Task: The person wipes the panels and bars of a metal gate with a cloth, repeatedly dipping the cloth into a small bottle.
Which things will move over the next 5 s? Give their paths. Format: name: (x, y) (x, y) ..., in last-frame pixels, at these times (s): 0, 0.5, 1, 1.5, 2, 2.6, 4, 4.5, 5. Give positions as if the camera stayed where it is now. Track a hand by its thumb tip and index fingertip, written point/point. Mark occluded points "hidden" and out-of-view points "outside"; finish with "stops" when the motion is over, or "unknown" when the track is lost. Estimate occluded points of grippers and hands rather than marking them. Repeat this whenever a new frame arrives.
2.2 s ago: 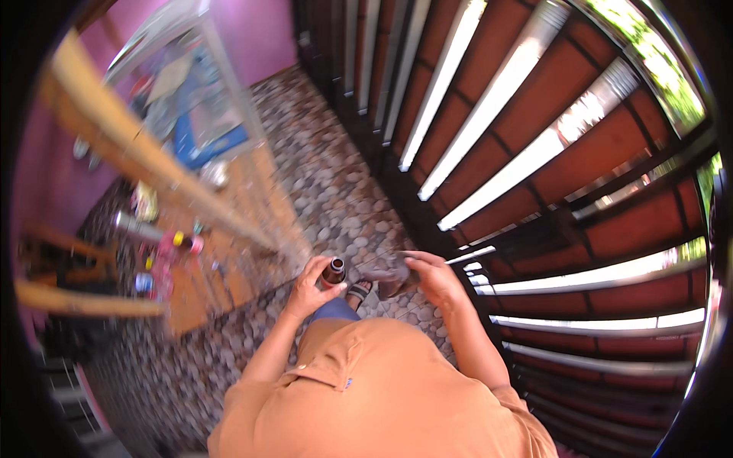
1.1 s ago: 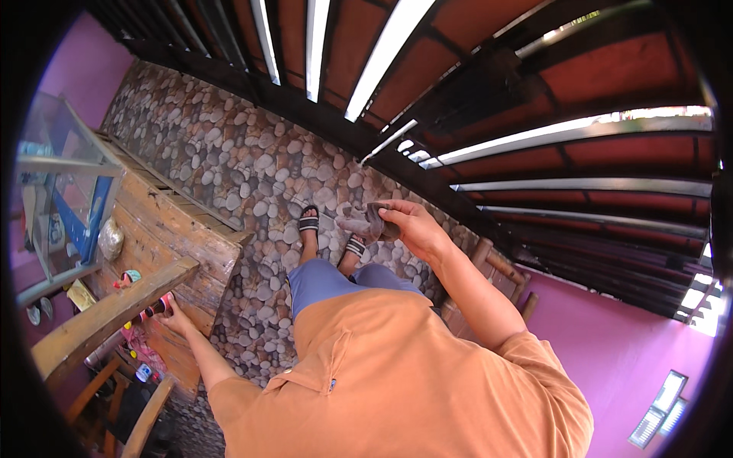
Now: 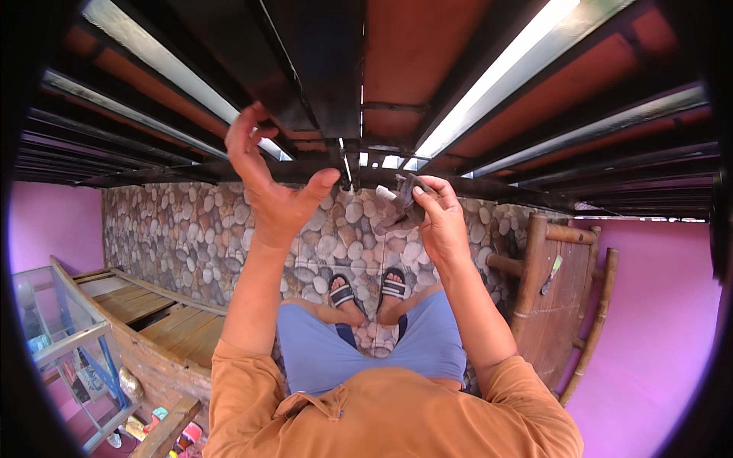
grey-mauve cloth: (400, 204) (398, 191) (378, 196) (380, 185) (376, 186) (370, 186) (375, 182) (371, 185) (366, 187)
left hand: (336, 167)/(251, 112) (399, 100)/(270, 35) (371, 85)/(251, 75) (371, 85)/(259, 72) (372, 86)/(260, 75) (370, 83)/(267, 76) unknown
right hand: (418, 189)/(420, 178) (441, 173)/(443, 159) (387, 140)/(376, 131) (395, 138)/(379, 126) (384, 133)/(381, 130) (381, 130)/(382, 132) (393, 131)/(393, 131) (378, 129)/(381, 133) (382, 116)/(384, 119)

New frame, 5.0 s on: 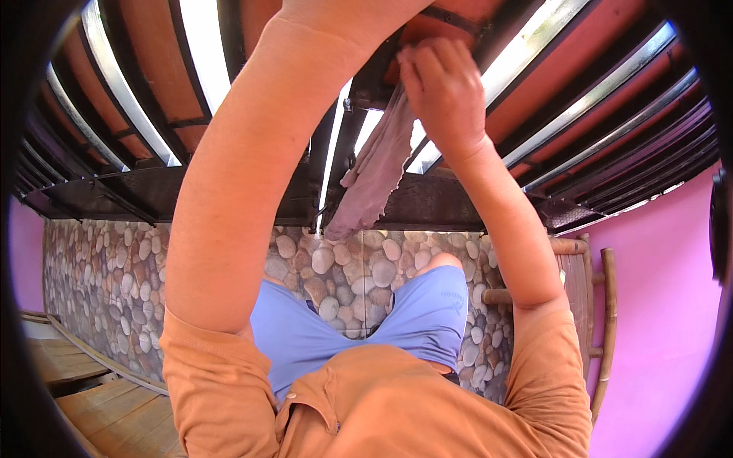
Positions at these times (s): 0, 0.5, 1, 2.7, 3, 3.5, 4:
grey-mauve cloth: (376, 169) (388, 151) (428, 130) (428, 122) (441, 104) (419, 180) (410, 165)
right hand: (407, 51)/(414, 52) (415, 46)/(424, 52) (476, 18)/(481, 19) (494, 3)/outside outside (456, 118)/(464, 114) (435, 73)/(437, 74)

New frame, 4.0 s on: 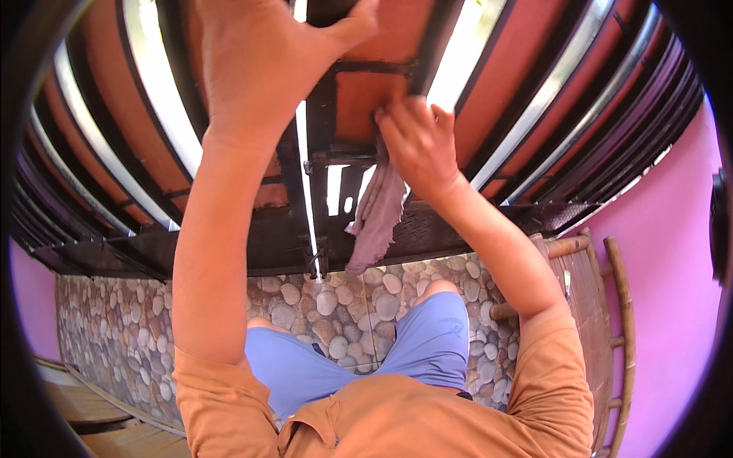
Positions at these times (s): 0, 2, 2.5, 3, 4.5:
grey-mauve cloth: (377, 208) (406, 218) (408, 205) (422, 241) (412, 209)
right hand: (386, 119)/(388, 119) (438, 181)/(436, 185) (432, 180)/(430, 185) (432, 178)/(425, 184) (448, 178)/(439, 181)

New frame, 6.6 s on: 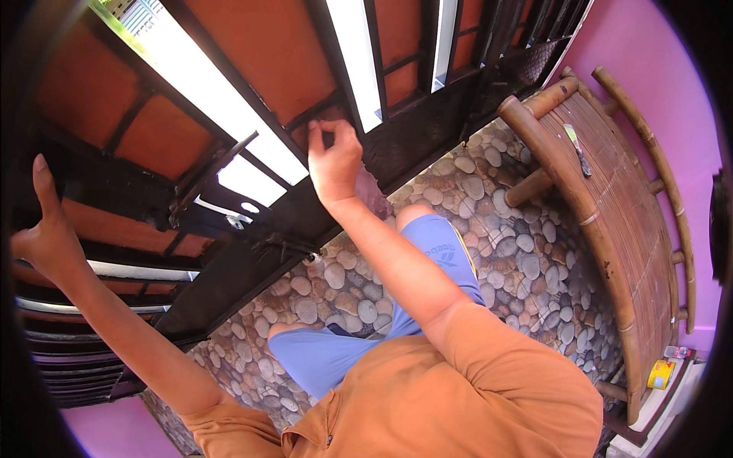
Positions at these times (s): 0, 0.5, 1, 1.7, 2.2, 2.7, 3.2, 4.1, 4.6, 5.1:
grey-mauve cloth: (369, 189) (352, 187) (323, 197) (375, 187) (335, 188) (327, 178) (322, 167) (333, 174) (332, 170) (338, 177)
right hand: (313, 127)/(321, 130) (356, 146)/(365, 146) (310, 147)/(314, 144) (310, 140)/(314, 141) (329, 123)/(333, 125) (326, 126)/(330, 128) (340, 107)/(337, 115) (346, 118)/(339, 127) (341, 112)/(341, 119) (347, 118)/(342, 126)

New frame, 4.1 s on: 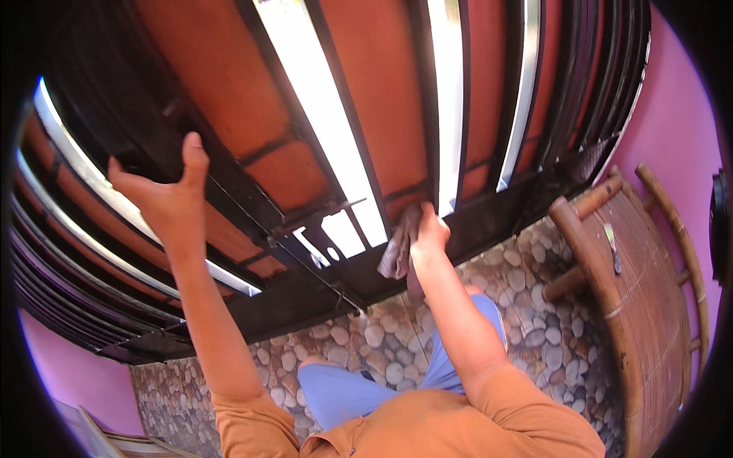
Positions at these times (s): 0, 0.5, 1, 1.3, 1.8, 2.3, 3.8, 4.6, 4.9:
grey-mauve cloth: (400, 246) (399, 243) (402, 250) (402, 251) (407, 155) (414, 96) (414, 67) (426, 81) (423, 79)
left hand: (193, 137)/(118, 159) (197, 147)/(120, 159) (196, 145)/(123, 154) (197, 146)/(123, 154) (197, 146)/(124, 152) (201, 148)/(126, 153) (205, 148)/(126, 156) stops
right hand: (420, 202)/(412, 208) (416, 196)/(414, 201) (420, 202)/(414, 207) (420, 204)/(416, 208) (384, 4)/outside outside outside outside outside

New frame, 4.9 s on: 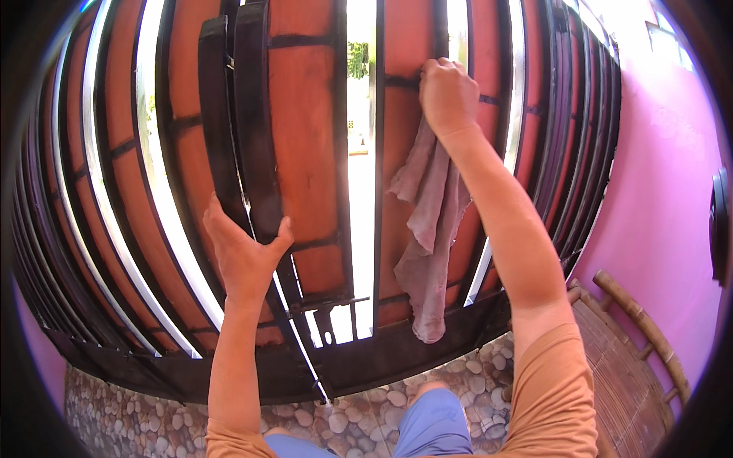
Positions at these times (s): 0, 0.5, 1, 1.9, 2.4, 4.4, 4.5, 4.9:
grey-mauve cloth: (429, 218) (423, 236) (437, 257) (421, 243) (401, 319) (336, 295) (337, 294) (330, 303)
left hand: (279, 222)/(212, 195) (270, 223)/(208, 194) (272, 221)/(210, 194) (274, 221)/(210, 193) (282, 219)/(212, 193) (289, 216)/(218, 188) (289, 216)/(217, 189) (296, 215)/(221, 188)
right hand: (420, 74)/(423, 75) (411, 81)/(406, 80) (442, 141)/(446, 138) (414, 128)/(411, 121) (404, 266)/(406, 261) (321, 194)/(326, 198) (322, 195)/(326, 198) (326, 217)/(319, 212)

